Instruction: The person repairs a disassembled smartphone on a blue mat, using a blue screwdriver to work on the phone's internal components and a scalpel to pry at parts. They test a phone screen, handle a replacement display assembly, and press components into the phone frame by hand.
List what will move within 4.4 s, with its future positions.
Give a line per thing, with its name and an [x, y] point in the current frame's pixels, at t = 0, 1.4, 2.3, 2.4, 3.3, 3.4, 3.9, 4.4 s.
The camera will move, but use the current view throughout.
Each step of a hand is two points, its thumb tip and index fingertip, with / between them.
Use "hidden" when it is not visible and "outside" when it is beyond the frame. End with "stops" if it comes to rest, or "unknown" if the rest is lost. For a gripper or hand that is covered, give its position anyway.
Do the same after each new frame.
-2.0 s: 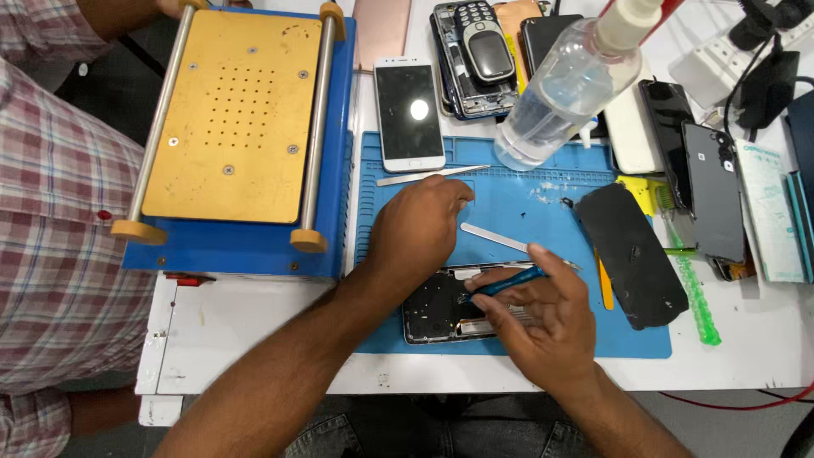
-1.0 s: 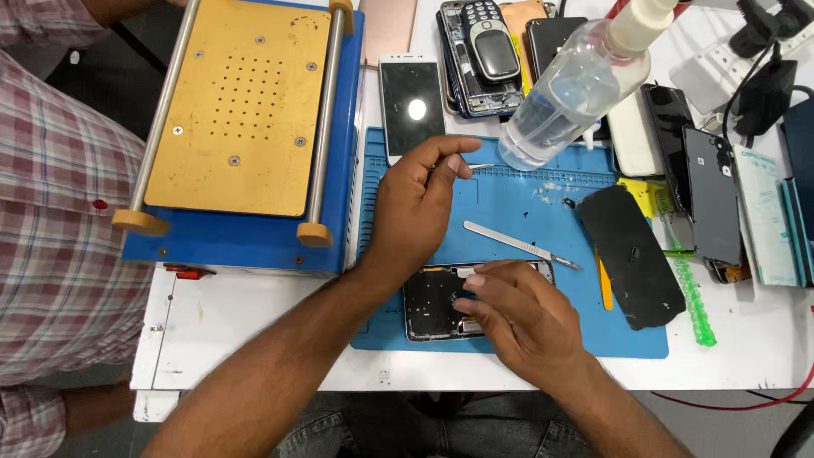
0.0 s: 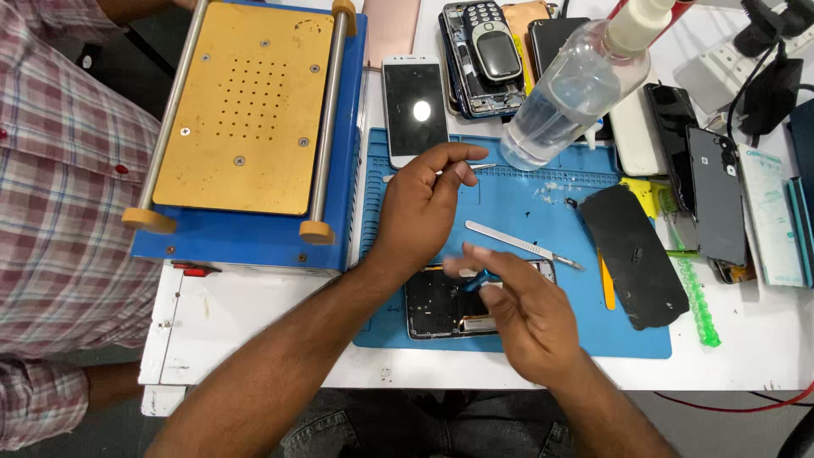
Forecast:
blue precision screwdriver: [478, 280] [482, 282] [623, 237] [621, 238] [533, 266] [493, 278] [465, 290] hidden
left hand: [454, 172]/[479, 153] [465, 172]/[485, 157] [533, 259]/[531, 260] [527, 257]/[524, 259] [472, 161]/[507, 184] [443, 152]/[498, 166] [436, 145]/[503, 155] [455, 149]/[488, 159]
right hand: [484, 292]/[471, 254] [469, 294]/[483, 252] [607, 249]/[714, 204] [604, 249]/[707, 205] [514, 283]/[572, 223] [479, 299]/[514, 242] [454, 308]/[479, 258] [424, 324]/[426, 293]

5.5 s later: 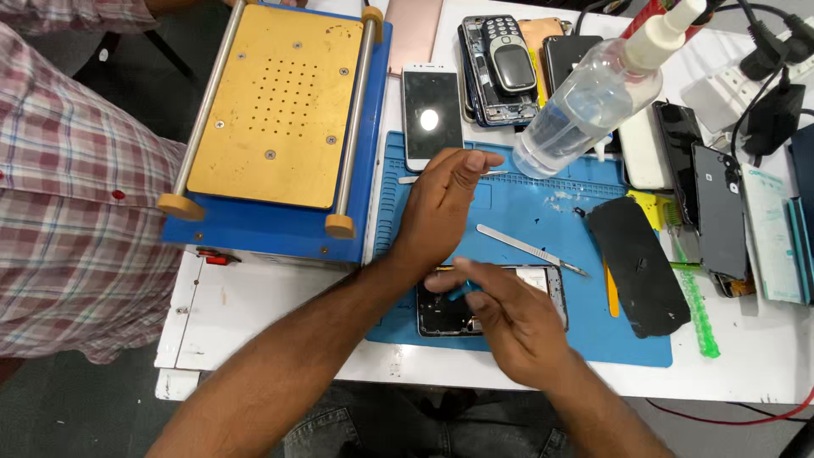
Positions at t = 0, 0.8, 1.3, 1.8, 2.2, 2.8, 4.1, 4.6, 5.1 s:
blue precision screwdriver: [460, 290] [462, 295] [590, 235] [629, 237] [626, 237] [606, 237] [601, 242] [599, 243] [573, 244]
left hand: [475, 156]/[497, 163] [479, 157]/[503, 164] [510, 186]/[522, 202] [532, 246]/[522, 260] [532, 243]/[525, 251] [534, 249]/[524, 246] [540, 269]/[534, 255] [540, 270]/[534, 254] [529, 254]/[521, 246]
right hand: [469, 299]/[453, 261] [460, 317]/[471, 260] [567, 255]/[668, 196] [600, 250]/[715, 208] [595, 251]/[710, 210] [580, 251]/[683, 201] [577, 257]/[686, 207] [577, 257]/[675, 209] [575, 451]/[582, 431]

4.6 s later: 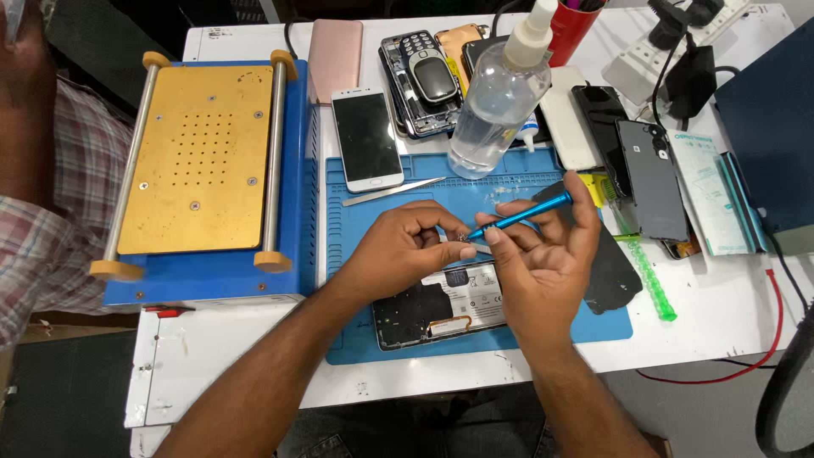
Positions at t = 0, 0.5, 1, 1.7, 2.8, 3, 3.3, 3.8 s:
blue precision screwdriver: [515, 218] [498, 223] [498, 232] [494, 218] [503, 250] [494, 256] [453, 253] [405, 249]
black smartphone with working screen: hidden hidden hidden hidden hidden [622, 457] [594, 454] [666, 421]
left hand: [469, 253]/[466, 240] [459, 240]/[453, 234] [460, 245]/[455, 239] [457, 236]/[452, 231] [462, 258]/[460, 255] [461, 249]/[457, 248] [439, 210]/[439, 215] [411, 193]/[416, 205]
right hand: [495, 234]/[571, 174] [528, 419]/[529, 398] [463, 336]/[468, 319] [482, 303]/[488, 281] [660, 451]/[673, 411] [608, 441]/[622, 403] [594, 443]/[609, 399] outside/[674, 399]

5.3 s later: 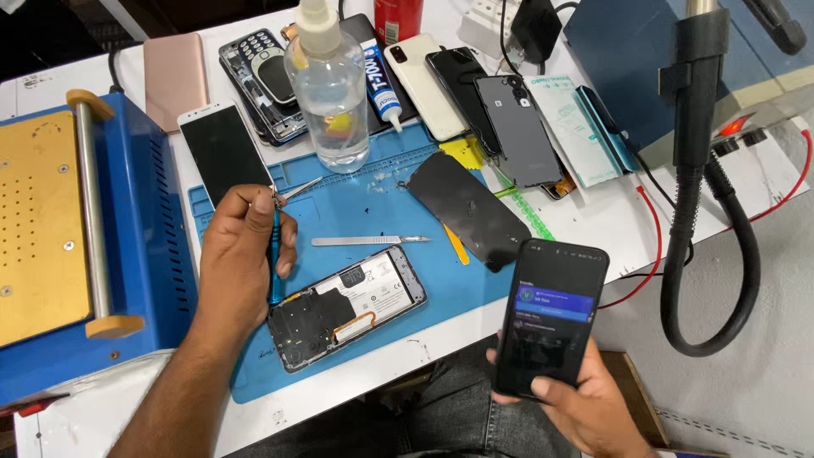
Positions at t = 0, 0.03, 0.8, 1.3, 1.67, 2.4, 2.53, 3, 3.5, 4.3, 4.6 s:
black smartphone with working screen: [549, 322] [550, 323] [527, 316] [522, 317] [523, 317] [524, 320] [526, 320] [532, 323] [547, 337] [525, 332] [522, 328]
right hand: [536, 375]/[539, 307] [541, 375]/[541, 307] [532, 364]/[531, 304] [534, 344]/[526, 305] [523, 346]/[521, 303] [520, 342]/[535, 292] [519, 344]/[534, 293] [531, 338]/[540, 292] [570, 306]/[538, 314] [546, 340]/[533, 297] [547, 345]/[531, 293]

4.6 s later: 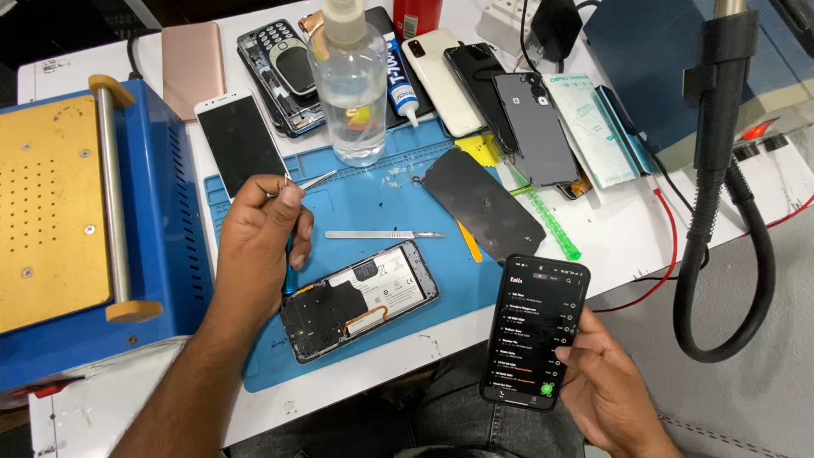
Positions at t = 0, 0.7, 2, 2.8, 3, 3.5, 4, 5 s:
black smartphone with working screen: [535, 332] [538, 355] [542, 355] [517, 347] [518, 344] [514, 348] [508, 348] [436, 372]
right hand: [561, 350]/[546, 297] [583, 314]/[540, 310] [530, 400]/[549, 309] [534, 374]/[526, 312] [537, 373]/[525, 311] [527, 365]/[522, 310] [531, 363]/[520, 310] [466, 390]/[449, 332]

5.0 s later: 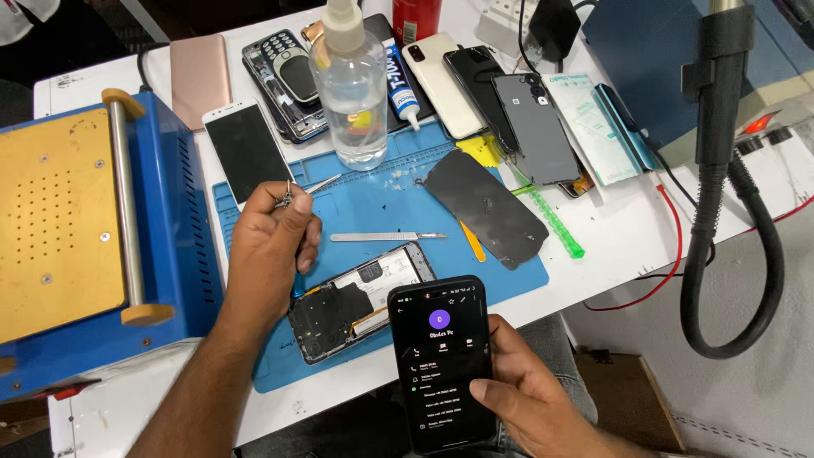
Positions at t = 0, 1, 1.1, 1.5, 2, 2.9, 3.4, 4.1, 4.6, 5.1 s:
blue precision screwdriver: [296, 257] [308, 184] [307, 183] [313, 194] [308, 194] [315, 218] [427, 115] [395, 145] stops
black smartphone with working screen: [444, 365] outside outside outside outside outside outside hidden hidden hidden
left hand: [304, 198]/[308, 204] [322, 174]/[325, 172] [324, 173]/[327, 172] [336, 189]/[335, 187] [329, 187]/[329, 188] [265, 170]/[288, 170] [337, 198]/[335, 179] [361, 334]/[319, 264] [342, 337]/[268, 256] [340, 338]/[250, 270]
right hand: [474, 386]/[456, 329] outside outside outside outside [356, 214]/[331, 198] [412, 141]/[409, 126] [388, 163]/[398, 159] [387, 165]/[389, 157] [381, 162]/[385, 152]

